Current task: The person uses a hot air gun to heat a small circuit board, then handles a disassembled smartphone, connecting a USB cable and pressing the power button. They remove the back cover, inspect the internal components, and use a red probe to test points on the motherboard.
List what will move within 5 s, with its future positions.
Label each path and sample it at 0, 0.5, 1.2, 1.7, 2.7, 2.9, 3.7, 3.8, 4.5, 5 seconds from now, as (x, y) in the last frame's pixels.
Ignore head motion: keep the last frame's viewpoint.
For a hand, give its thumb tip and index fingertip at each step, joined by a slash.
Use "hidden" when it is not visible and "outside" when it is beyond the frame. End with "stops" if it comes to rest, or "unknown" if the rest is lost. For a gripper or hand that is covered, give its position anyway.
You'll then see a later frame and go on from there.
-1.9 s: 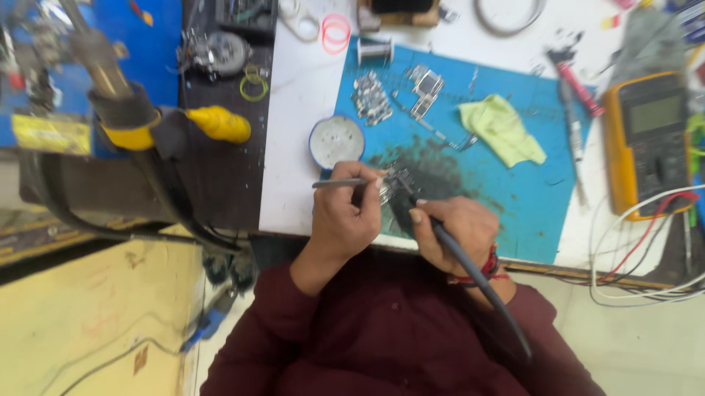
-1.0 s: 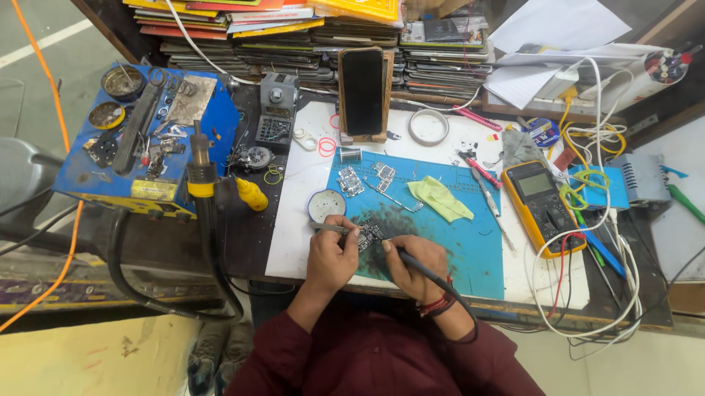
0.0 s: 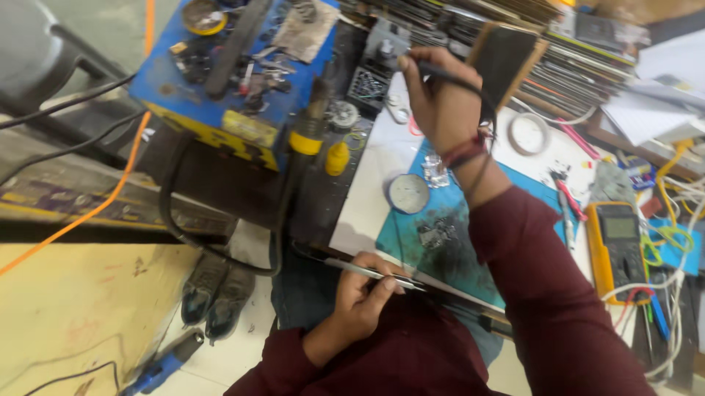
black soldering iron: (427, 68) (385, 53) (385, 53) hidden hidden hidden hidden hidden hidden hidden
metal tweezers: (374, 274) (353, 296) (367, 291) (399, 248) (457, 171) stops
smartphone body with battery: hidden hidden hidden (495, 206) (470, 259) (472, 264) (473, 277) (471, 275) (477, 255) (533, 258)
gray phone back cover: hidden hidden hidden (478, 206) (452, 264) (455, 269) (429, 261) (426, 260) (420, 232) (468, 178)
left hand: (390, 280)/(387, 273) (375, 299)/(369, 292) (381, 297)/(377, 289) (447, 214)/(445, 201) (468, 311)/(463, 246) (467, 308)/(466, 251) (438, 279)/(457, 270) (436, 280)/(454, 272) (450, 258)/(458, 243) (475, 242)/(475, 182)
right hand: (403, 62)/(413, 60) (395, 65)/(413, 37) (553, 79)/(570, 71) (538, 237)/(519, 232) (474, 274)/(472, 228) (489, 273)/(471, 231) (518, 252)/(484, 240) (517, 251)/(484, 238) (499, 261)/(481, 250) (560, 268)/(534, 246)

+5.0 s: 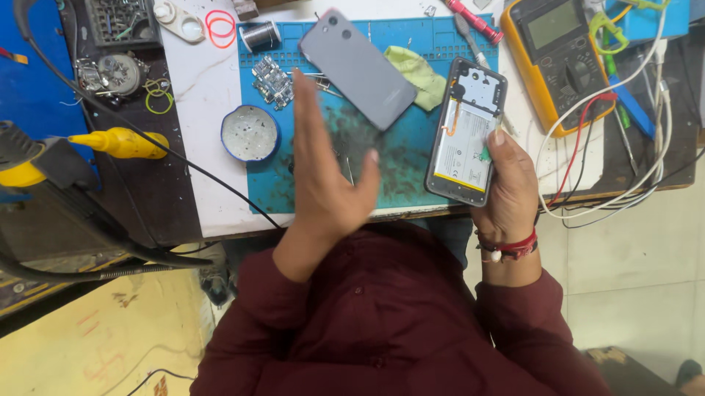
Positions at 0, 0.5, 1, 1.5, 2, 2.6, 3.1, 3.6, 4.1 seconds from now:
smartphone body with battery: (467, 132) (420, 180) (416, 183) (415, 182) (411, 176) (410, 171) (416, 163) stops
gray phone back cover: (358, 69) (382, 76) stops
white USB cable: hidden hidden hidden (667, 149) (667, 149) (667, 149) (676, 103) (685, 135) (689, 132)
left hand: (377, 157)/(331, 91) (400, 204)/(428, 189) (402, 204)/(423, 186) (414, 219)/(447, 207) (418, 218)/(444, 211) (414, 216)/(443, 203) (435, 227)/(446, 193) (444, 221)/(451, 182) (481, 236)/(490, 203)
right hand: (500, 132)/(471, 113) (473, 163)/(433, 179) (451, 229)/(440, 231) (571, 198)/(581, 196) (664, 164)/(679, 151) (673, 116)/(677, 103) (660, 117)/(685, 113) (684, 129)/outside (677, 160)/(681, 158)

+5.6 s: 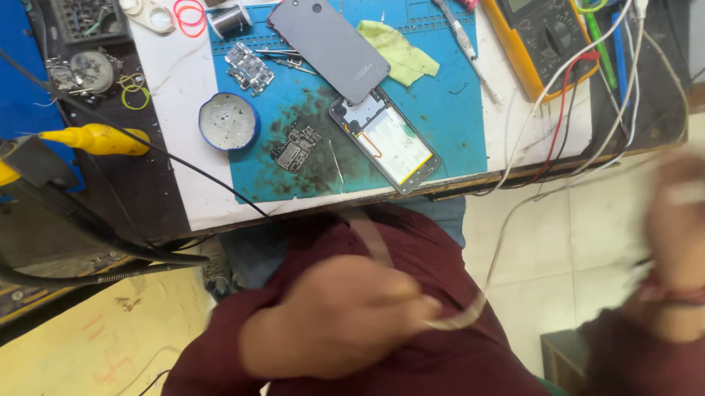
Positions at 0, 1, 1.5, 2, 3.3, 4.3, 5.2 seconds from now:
smartphone body with battery: (386, 140) (381, 164) (342, 173) (339, 172) (317, 171) (363, 164) (375, 147)
white USB cable: (504, 231) (536, 184) (509, 185) (511, 185) (537, 171) stops
left hand: (411, 316)/(421, 304) (388, 192)/(400, 178) (367, 175)/(384, 154) (359, 170)/(371, 150) (358, 180)/(360, 158) (361, 204)/(363, 183) (353, 172)/(335, 119)

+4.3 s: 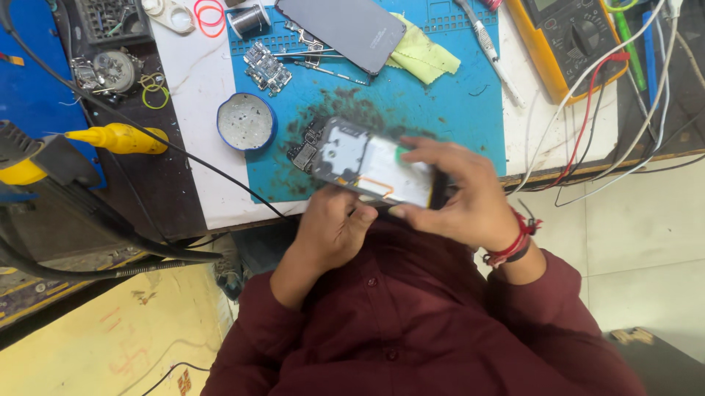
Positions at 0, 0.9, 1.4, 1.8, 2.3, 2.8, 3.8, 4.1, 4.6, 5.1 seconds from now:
smartphone body with battery: (380, 167) (391, 150) (390, 156) (400, 164) (392, 149) (396, 149) (405, 158) (402, 156) (406, 128) (499, 68)
phone display panel: hidden hidden hidden hidden hidden hidden hidden hidden (367, 158) (392, 144)
left hand: (376, 207)/(377, 186) (368, 174)/(352, 121) (373, 179)/(353, 124) (355, 173)/(368, 157) (362, 162)/(368, 141) (353, 169)/(369, 151) (360, 170)/(376, 159) (359, 173)/(376, 157) (376, 169)/(333, 112) (379, 169)/(338, 111)
right hand: (400, 212)/(405, 158) (408, 192)/(419, 148) (408, 201)/(406, 136) (425, 197)/(413, 156) (431, 156)/(431, 134) (433, 152)/(431, 136) (410, 196)/(419, 154) (407, 197)/(403, 136) (417, 172)/(416, 110) (523, 112)/(487, 56)

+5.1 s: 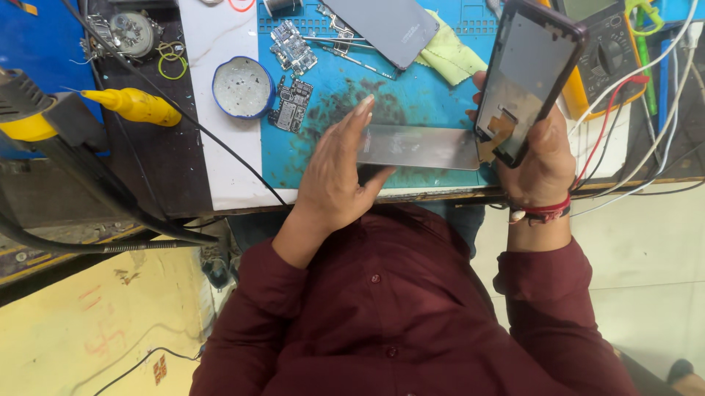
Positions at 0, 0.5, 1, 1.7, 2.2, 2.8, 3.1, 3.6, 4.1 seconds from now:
smartphone body with battery: (527, 82) (514, 86) (508, 83) (530, 89) (503, 91) (500, 91) (500, 93) (495, 96) (491, 102)
phone display panel: (410, 146) (413, 154) (422, 161) (472, 211) (479, 221) (480, 223) (485, 231) (505, 247) (519, 251)
left hand: (392, 170)/(363, 107) (378, 162)/(375, 124) (384, 164)/(378, 157) (445, 242)/(460, 233) (465, 263)/(487, 250) (466, 265)/(489, 251) (476, 273)/(510, 266) (518, 300)/(553, 301) (563, 319)/(588, 308)
right hand: (548, 128)/(513, 69) (545, 121)/(493, 76) (560, 90)/(488, 71) (562, 86)/(509, 73) (560, 93)/(484, 86) (557, 93)/(476, 83) (559, 95)/(480, 80) (552, 96)/(473, 90) (547, 102)/(469, 93)

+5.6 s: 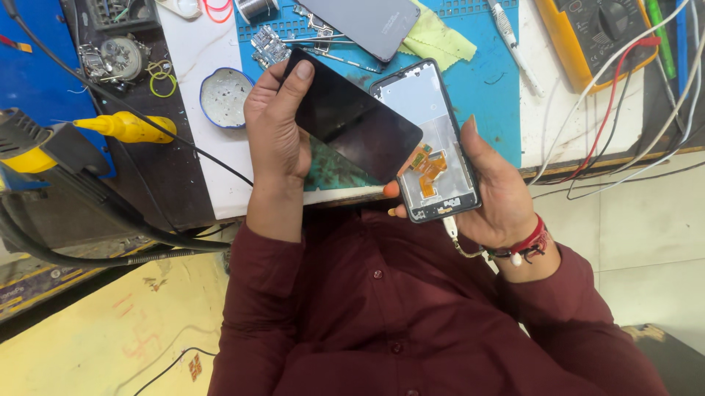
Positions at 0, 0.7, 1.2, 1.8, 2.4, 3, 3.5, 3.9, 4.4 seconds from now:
smartphone body with battery: (427, 141) (410, 174) (400, 180) (391, 145) (393, 125) (390, 125) (393, 130) (397, 131) (400, 130)
phone display panel: (348, 116) (370, 150) (394, 185) (391, 156) (394, 129) (390, 126) (393, 131) (398, 132) (401, 133)
white USB cable: (562, 181) (562, 181) (562, 181) (562, 181) (562, 181) (582, 172) (592, 172) (597, 174) (606, 167)
left hand: (304, 70)/(300, 61) (343, 100)/(335, 81) (363, 134)/(364, 120) (347, 153)/(355, 132) (352, 133)/(358, 117) (347, 127)/(355, 112) (349, 128)/(357, 116) (353, 130)/(363, 115) (354, 136)/(362, 120)
right hand: (478, 121)/(416, 133) (446, 146)/(376, 156) (443, 164)/(371, 184) (427, 160)/(418, 143) (439, 127)/(438, 91) (464, 133)/(465, 110) (468, 141)/(471, 124) (475, 144)/(477, 128) (484, 141)/(494, 107)

